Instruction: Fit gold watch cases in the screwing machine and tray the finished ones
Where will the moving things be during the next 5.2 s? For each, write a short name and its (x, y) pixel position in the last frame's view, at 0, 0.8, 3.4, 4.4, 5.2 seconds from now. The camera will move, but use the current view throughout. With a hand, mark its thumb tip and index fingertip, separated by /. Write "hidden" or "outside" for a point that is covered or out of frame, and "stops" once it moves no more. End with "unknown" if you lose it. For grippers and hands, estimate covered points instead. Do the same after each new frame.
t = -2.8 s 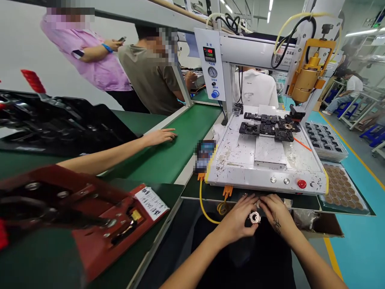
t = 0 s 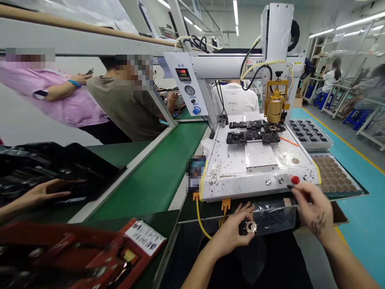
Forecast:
gold watch case: (251, 227) (246, 220) (262, 245) (248, 239) (249, 242)
empty clear backing film: (272, 217) (251, 213) hidden hidden hidden
round bronze disc: hidden hidden hidden (271, 230) (250, 243)
round bronze disc: (291, 186) (284, 162) stops
left hand: (249, 238)/(252, 226) (249, 229)/(249, 217) (265, 252)/(263, 238) (243, 238)/(249, 223) (243, 242)/(251, 224)
right hand: (292, 193)/(289, 190) (255, 208)/(251, 210) unknown

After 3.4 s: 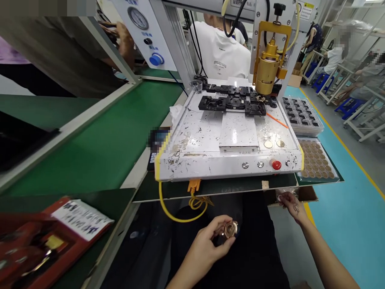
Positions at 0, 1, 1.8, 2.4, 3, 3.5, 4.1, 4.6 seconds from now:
gold watch case: (230, 230) (224, 223) (227, 225) (229, 225) (230, 222) (222, 215) (212, 222) (176, 218)
round bronze disc: hidden (240, 220) (210, 238) (210, 239) (215, 233) (206, 227) (191, 240) (142, 248)
left hand: (233, 237)/(233, 223) (201, 235)/(216, 212) (199, 241)/(216, 215) (200, 243)/(218, 215) (212, 243)/(219, 216) (199, 240)/(198, 218) (188, 245)/(192, 247) unknown

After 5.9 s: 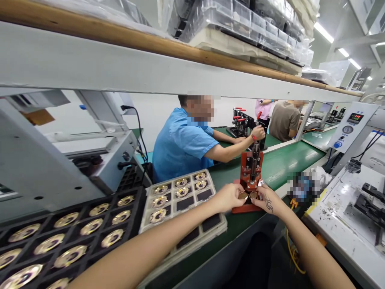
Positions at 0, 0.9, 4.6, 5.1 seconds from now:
gold watch case: (253, 195) (235, 211) hidden hidden
gold watch case: (243, 195) (164, 233) hidden hidden
red toggle press: (251, 173) (243, 183) hidden (278, 206)
left hand: (246, 200)/(244, 198) (167, 244)/(168, 220) unknown
right hand: (253, 200)/(252, 195) (270, 150)/(256, 147) unknown

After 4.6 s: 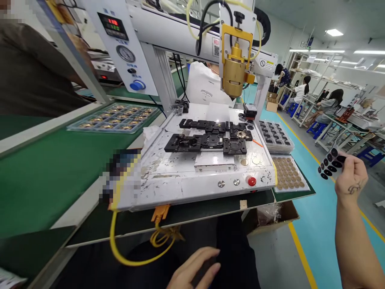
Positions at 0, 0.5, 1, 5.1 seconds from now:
clear sheet of bronze discs: (331, 163) (232, 269) (194, 257) hidden
right hand: (349, 158)/(341, 156) outside (251, 264)/(237, 258) unknown

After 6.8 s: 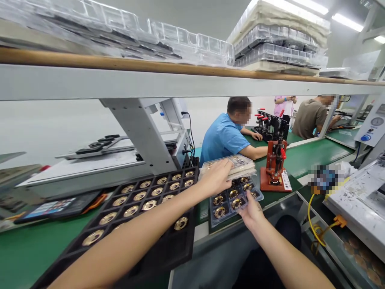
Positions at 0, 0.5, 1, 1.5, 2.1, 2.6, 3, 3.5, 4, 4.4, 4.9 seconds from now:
gold watch case: (217, 180) (217, 180) (217, 180) (217, 180) (217, 180) (222, 170) (383, 213) outside outside outside outside
clear tray of gold watch cases: (235, 197) (247, 202) hidden hidden hidden hidden hidden hidden hidden hidden hidden
stack of cream trays: (229, 168) (230, 180) (233, 183) (232, 185) (247, 175) stops
left hand: (228, 181)/(232, 173) (232, 201)/(238, 195) (239, 207)/(245, 203) (234, 210)/(237, 205) (230, 199)/(230, 195) (223, 176)/(218, 179) (360, 208)/(365, 219) outside outside outside outside
right hand: (244, 189)/(243, 190) (244, 203)/(239, 214) (243, 217)/(241, 227) (265, 246)/(261, 252) (283, 252)/(276, 255) unknown

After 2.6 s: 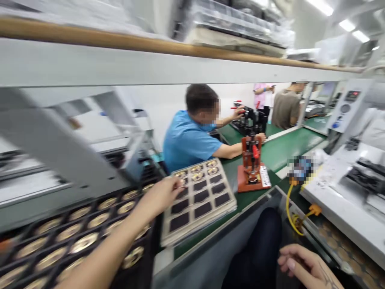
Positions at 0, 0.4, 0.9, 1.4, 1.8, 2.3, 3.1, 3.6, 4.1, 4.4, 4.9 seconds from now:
gold watch case: hidden outside outside outside outside outside outside (363, 232) (348, 241) (341, 242) (337, 242)
gold watch case: (180, 184) (359, 217) outside outside outside outside outside stops
round bronze disc: hidden outside outside outside outside outside outside outside outside outside (358, 267)
left hand: (189, 187)/(182, 192) (334, 209)/(339, 219) outside outside outside outside outside (358, 239)/(365, 227) (360, 260)/(346, 234) (349, 250)/(343, 239) (334, 235)/(339, 237)

